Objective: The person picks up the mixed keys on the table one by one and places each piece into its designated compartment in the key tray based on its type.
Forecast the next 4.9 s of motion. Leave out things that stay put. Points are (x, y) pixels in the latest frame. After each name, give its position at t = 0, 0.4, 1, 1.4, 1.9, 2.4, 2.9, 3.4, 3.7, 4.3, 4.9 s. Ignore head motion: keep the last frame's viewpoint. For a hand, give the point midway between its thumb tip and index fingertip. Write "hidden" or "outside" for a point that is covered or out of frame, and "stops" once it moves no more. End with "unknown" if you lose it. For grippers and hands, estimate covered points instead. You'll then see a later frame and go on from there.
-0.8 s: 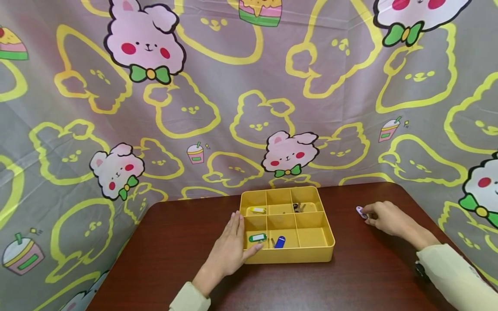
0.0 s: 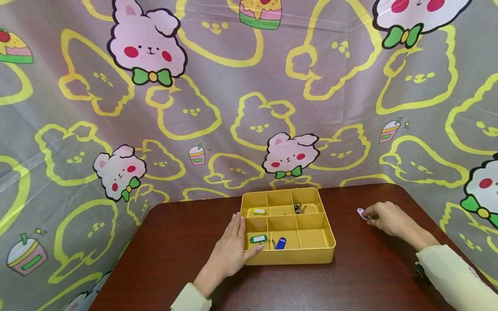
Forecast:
key with light purple tag: (363, 213) (362, 214) (361, 214) (359, 215) (356, 216) (350, 214) (346, 210) (340, 208) (337, 207) (330, 205) (324, 206)
right hand: (366, 222) (365, 223) (364, 222) (362, 219) (356, 213) (351, 208) (348, 205) (343, 203) (341, 202) (333, 200) (328, 199)

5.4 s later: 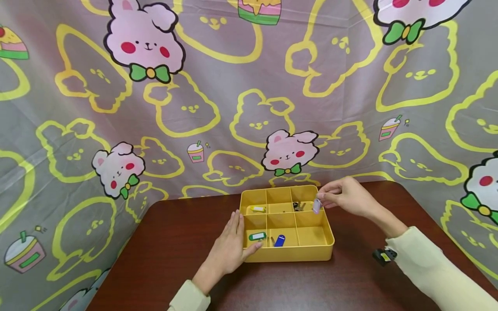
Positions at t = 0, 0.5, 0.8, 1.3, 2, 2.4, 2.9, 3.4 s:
key with light purple tag: (317, 205) (313, 208) (309, 210) (307, 212) (302, 217) (301, 225) (306, 241) (306, 241)
right hand: (318, 198) (313, 202) (310, 203) (307, 204) (303, 210) (302, 211) (302, 210) (306, 208)

